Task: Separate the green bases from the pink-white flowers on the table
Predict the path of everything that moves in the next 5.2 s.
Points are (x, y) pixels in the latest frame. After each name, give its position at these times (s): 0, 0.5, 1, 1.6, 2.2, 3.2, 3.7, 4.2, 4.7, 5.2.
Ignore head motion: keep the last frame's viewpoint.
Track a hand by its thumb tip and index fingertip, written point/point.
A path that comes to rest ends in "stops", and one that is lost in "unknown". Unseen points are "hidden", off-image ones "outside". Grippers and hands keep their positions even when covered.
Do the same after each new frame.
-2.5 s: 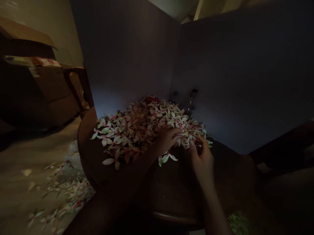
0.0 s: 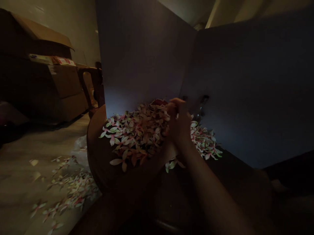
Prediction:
pink-white flower: hidden (191, 136) (189, 132) (183, 136) (180, 139) (180, 138) (181, 136) (181, 139) stops
right hand: (172, 108)/(168, 101) (199, 137)/(197, 130) (192, 135)/(192, 131) (186, 138)/(183, 135) (187, 137)/(183, 139) (185, 137)/(181, 141) (187, 136)/(183, 139) (182, 139)/(181, 136) (184, 138)/(183, 137) (181, 141)/(181, 137)

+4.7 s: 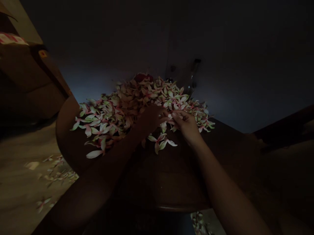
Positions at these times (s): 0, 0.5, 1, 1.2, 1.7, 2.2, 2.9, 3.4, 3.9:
pink-white flower: (167, 118) (167, 118) (171, 118) (171, 118) (171, 118) (174, 118) (174, 115) (173, 118) (170, 119)
right hand: (172, 114)/(171, 114) (168, 118)/(169, 113) (170, 118)/(171, 113) (170, 119)/(170, 115) (169, 121)/(168, 114) (173, 117)/(174, 113) (175, 117)/(176, 109) (174, 118)/(175, 112) (170, 122)/(167, 122)

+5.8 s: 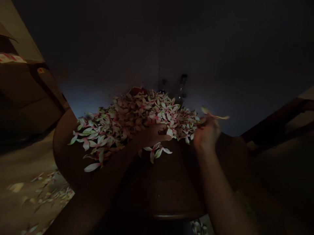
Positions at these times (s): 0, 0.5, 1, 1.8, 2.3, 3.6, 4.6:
pink-white flower: hidden hidden hidden (156, 131) (159, 130) (164, 129) (163, 129)
left hand: (172, 137)/(163, 137) (168, 126)/(165, 128) (159, 117)/(160, 120) (165, 126)/(165, 125) (162, 123)/(160, 123) (166, 125)/(167, 121) (165, 124)/(165, 120)

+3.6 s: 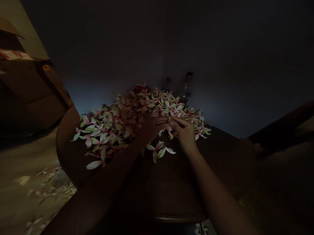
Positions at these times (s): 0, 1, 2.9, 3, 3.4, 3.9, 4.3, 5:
pink-white flower: (169, 127) (168, 127) hidden (174, 152) stops
pink-white flower: hidden hidden (163, 123) (164, 124) (170, 127) (171, 131) (171, 131) (172, 129)
left hand: (170, 124)/(171, 120) (169, 123)/(169, 119) (160, 112)/(160, 112) (161, 114)/(161, 113) (171, 125)/(173, 121) stops

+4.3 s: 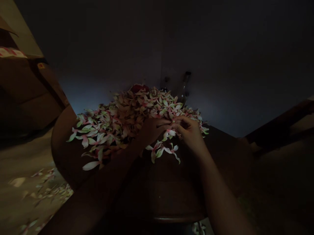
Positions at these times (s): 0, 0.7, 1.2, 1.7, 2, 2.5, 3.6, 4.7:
pink-white flower: (169, 131) (170, 128) (169, 129) (170, 128) (170, 128) (169, 128) (187, 157) hidden
pink-white flower: hidden hidden hidden hidden hidden hidden (150, 121) (159, 122)
left hand: (169, 126)/(172, 123) (170, 125)/(171, 123) (169, 124)/(170, 125) (169, 122)/(170, 119) (171, 124)/(170, 120) (170, 122)/(170, 119) (143, 108)/(141, 112) (157, 113)/(156, 118)
right hand: (171, 125)/(173, 122) (172, 123)/(169, 118) (171, 122)/(169, 119) (171, 121)/(172, 121) (171, 121)/(173, 121) (171, 122)/(170, 123) (184, 145)/(185, 149) (175, 115)/(176, 115)

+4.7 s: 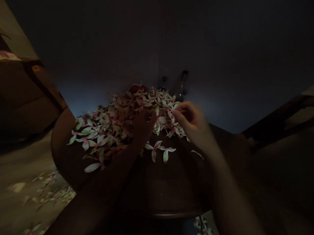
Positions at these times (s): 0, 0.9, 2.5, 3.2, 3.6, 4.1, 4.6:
pink-white flower: (159, 121) (168, 124) (228, 117) hidden hidden hidden hidden
pink-white flower: hidden hidden (154, 120) (163, 122) (167, 123) (169, 125) (170, 125)
left hand: (156, 113)/(156, 118) (167, 122)/(167, 118) (148, 110)/(144, 116) (159, 113)/(158, 117) (166, 121)/(168, 116) stops
right hand: (174, 114)/(175, 114) (167, 119)/(170, 118) (231, 118)/(230, 124) (171, 122)/(171, 121) (167, 118)/(170, 122) (169, 119)/(171, 123) (170, 118)/(170, 122)

